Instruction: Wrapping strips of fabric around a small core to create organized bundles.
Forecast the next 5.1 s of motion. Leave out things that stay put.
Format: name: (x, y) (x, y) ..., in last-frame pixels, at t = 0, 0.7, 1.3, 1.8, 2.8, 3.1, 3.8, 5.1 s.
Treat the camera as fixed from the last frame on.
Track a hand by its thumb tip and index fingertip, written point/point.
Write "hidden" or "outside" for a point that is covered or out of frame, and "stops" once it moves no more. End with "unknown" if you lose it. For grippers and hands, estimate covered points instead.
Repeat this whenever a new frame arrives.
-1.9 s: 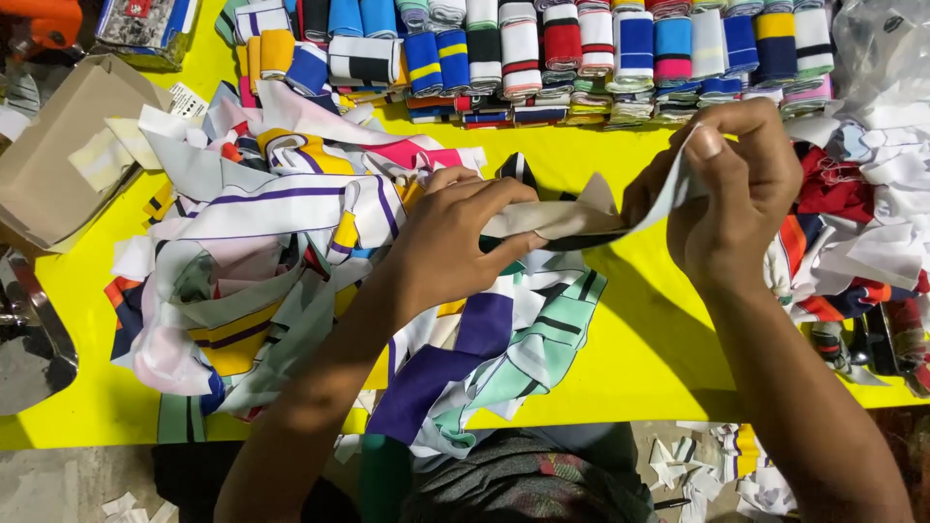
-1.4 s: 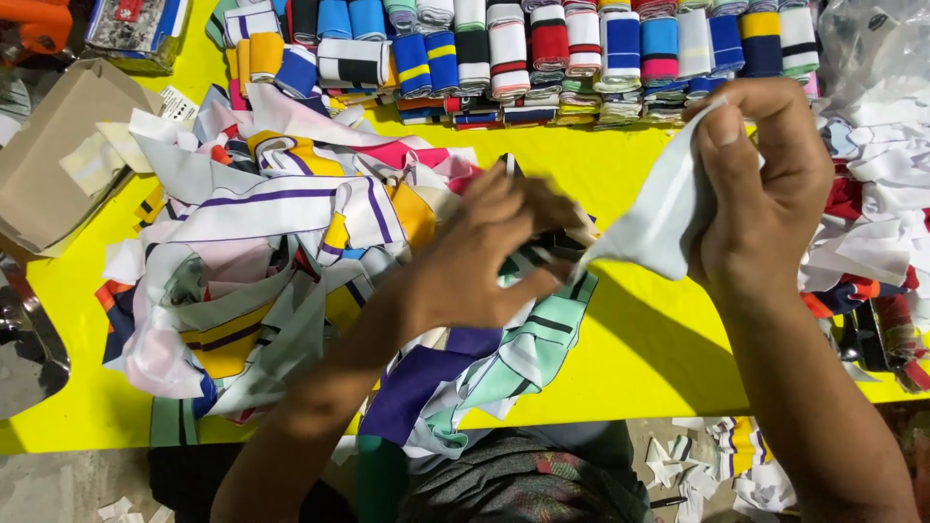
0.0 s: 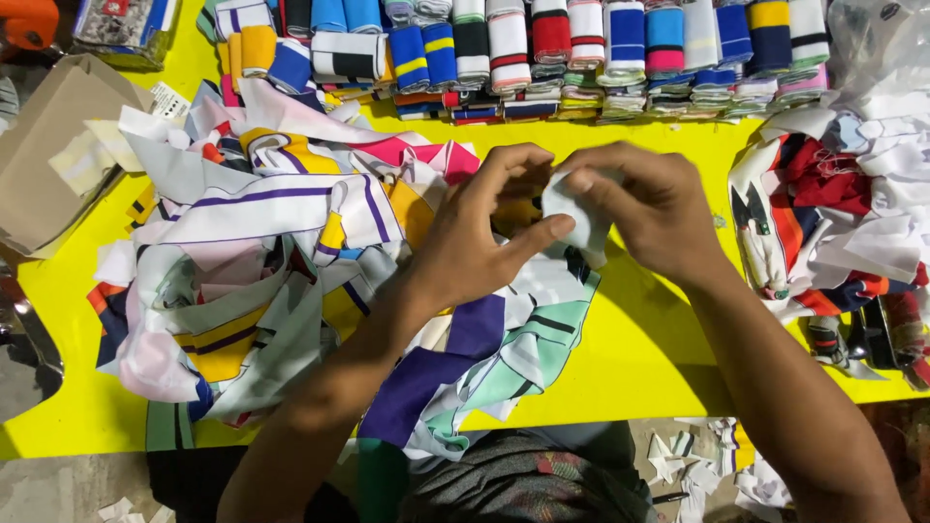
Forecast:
navy fabric strip with white stripe: (575, 218) (542, 210) (547, 207) (541, 194) (547, 186) (547, 188) (546, 200) (547, 190)
left hand: (566, 223)/(548, 158) (527, 193)/(531, 184) (518, 208)/(540, 188) (536, 199)/(534, 172) (525, 191)/(529, 176) (527, 189)/(528, 176) (497, 188)/(526, 181) (527, 196)/(529, 183)
right hand: (575, 182)/(561, 172) (557, 209)/(552, 153) (582, 192)/(562, 179) (556, 197)/(547, 169) (570, 198)/(557, 179) (567, 196)/(550, 175) (580, 199)/(561, 184) (565, 213)/(551, 190)

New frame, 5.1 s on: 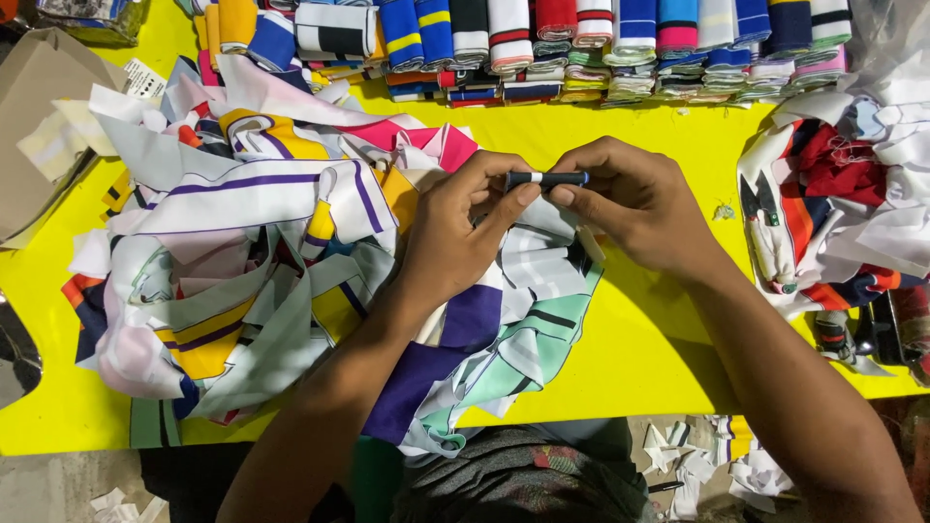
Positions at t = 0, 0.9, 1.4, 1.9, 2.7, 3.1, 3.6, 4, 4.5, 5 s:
left hand: (525, 188)/(527, 174) (528, 190)/(534, 179) (531, 186)/(530, 169) (526, 179)/(528, 168) (512, 210)/(537, 177) (530, 189)/(538, 167) (530, 182)/(527, 170) (530, 185)/(532, 174) (518, 193)/(532, 172) (523, 189)/(530, 170)
right hand: (565, 205)/(550, 181) (568, 191)/(549, 153) (563, 189)/(548, 170) (563, 200)/(549, 180) (584, 189)/(560, 174) (559, 198)/(544, 159) (560, 202)/(546, 183) (559, 199)/(548, 180) (572, 197)/(557, 172) (564, 195)/(545, 164)

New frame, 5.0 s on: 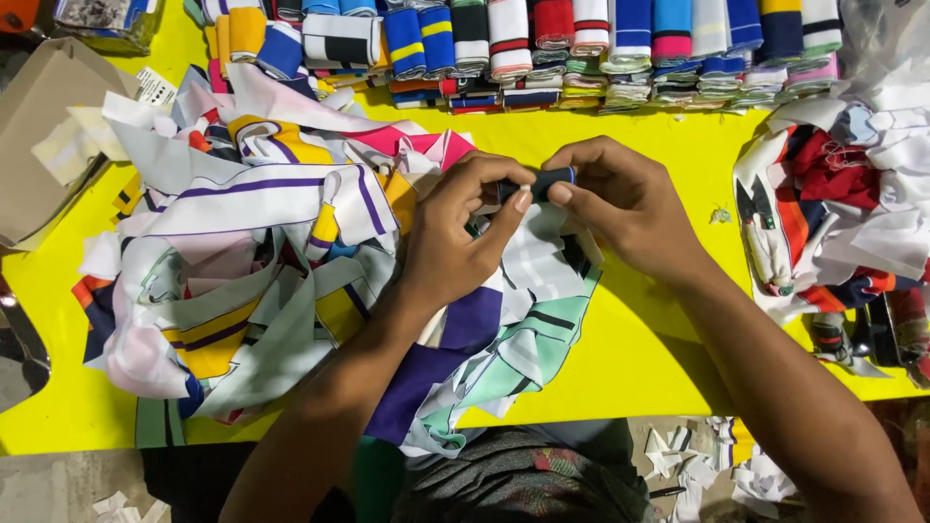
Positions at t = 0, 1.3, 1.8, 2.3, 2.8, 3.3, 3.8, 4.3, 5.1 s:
right hand: (562, 197)/(543, 168) (558, 201)/(550, 179) (570, 202)/(554, 176) (564, 199)/(544, 164) (556, 203)/(542, 182) (559, 194)/(548, 171) (583, 199)/(554, 170) (558, 192)/(543, 175) (560, 188)/(550, 172)

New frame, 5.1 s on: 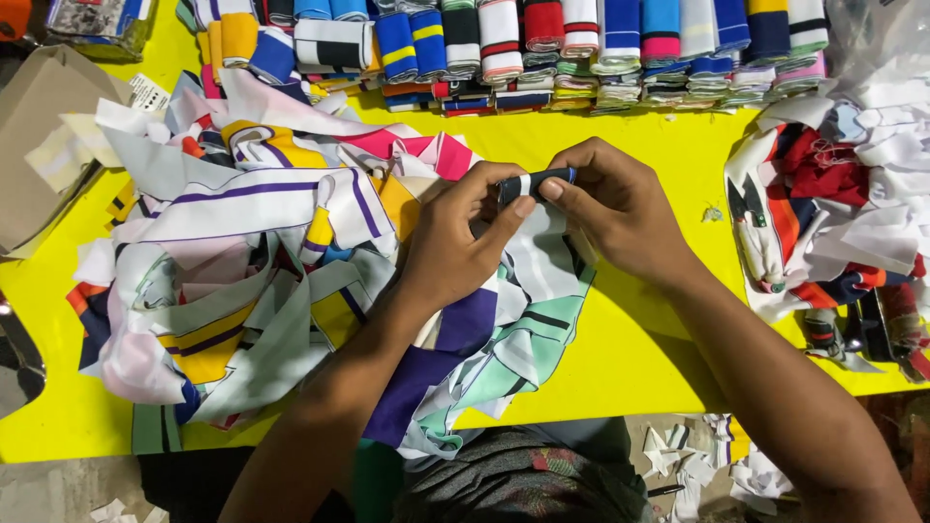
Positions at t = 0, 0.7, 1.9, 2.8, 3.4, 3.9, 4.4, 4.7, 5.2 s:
left hand: (520, 199)/(525, 180) (510, 209)/(521, 184) (519, 193)/(522, 176) (505, 187)/(509, 165) (510, 189)/(519, 166) (512, 191)/(519, 175) (506, 203)/(523, 181) (516, 194)/(520, 163) (520, 188)/(520, 179)
right hand: (553, 188)/(543, 172) (578, 193)/(551, 170) (553, 188)/(539, 165) (553, 194)/(543, 160) (547, 190)/(534, 165) (550, 189)/(540, 162) (566, 193)/(546, 163) (548, 189)/(530, 175) (547, 187)/(531, 174)

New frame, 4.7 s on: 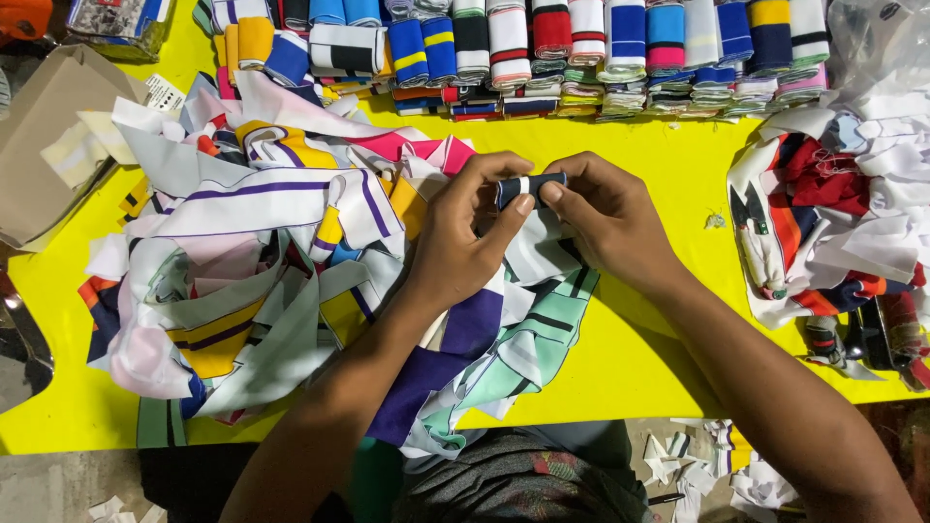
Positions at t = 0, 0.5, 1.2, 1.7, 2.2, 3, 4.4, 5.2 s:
left hand: (524, 197)/(527, 168) (528, 192)/(527, 184) (524, 195)/(528, 179) (523, 198)/(520, 167) (534, 200)/(526, 174) (523, 198)/(522, 179) (534, 205)/(524, 180) (524, 200)/(524, 187)
right hand: (553, 194)/(536, 180) (553, 192)/(537, 179) (552, 203)/(542, 177) (570, 204)/(551, 172) (554, 199)/(539, 177) (557, 197)/(544, 171) (543, 206)/(527, 184) (556, 200)/(542, 179)

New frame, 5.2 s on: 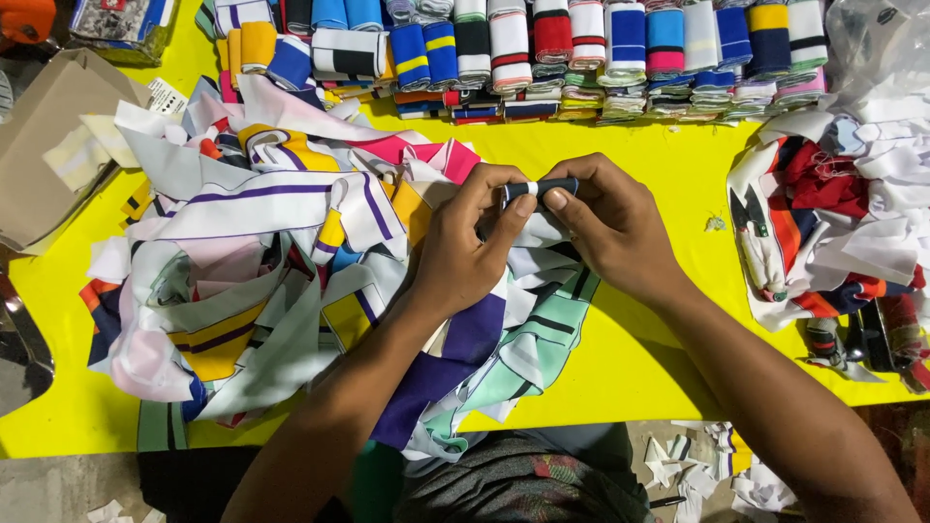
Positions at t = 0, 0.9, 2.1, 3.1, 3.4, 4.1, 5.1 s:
left hand: (526, 203)/(526, 190) (515, 203)/(527, 181) (513, 189)/(518, 171) (521, 215)/(533, 182) (521, 205)/(530, 179) stops
right hand: (557, 203)/(544, 182) (572, 196)/(561, 170) (556, 196)/(540, 173) (562, 198)/(550, 171) (576, 210)/(554, 153) (557, 200)/(545, 184) (558, 201)/(547, 173)

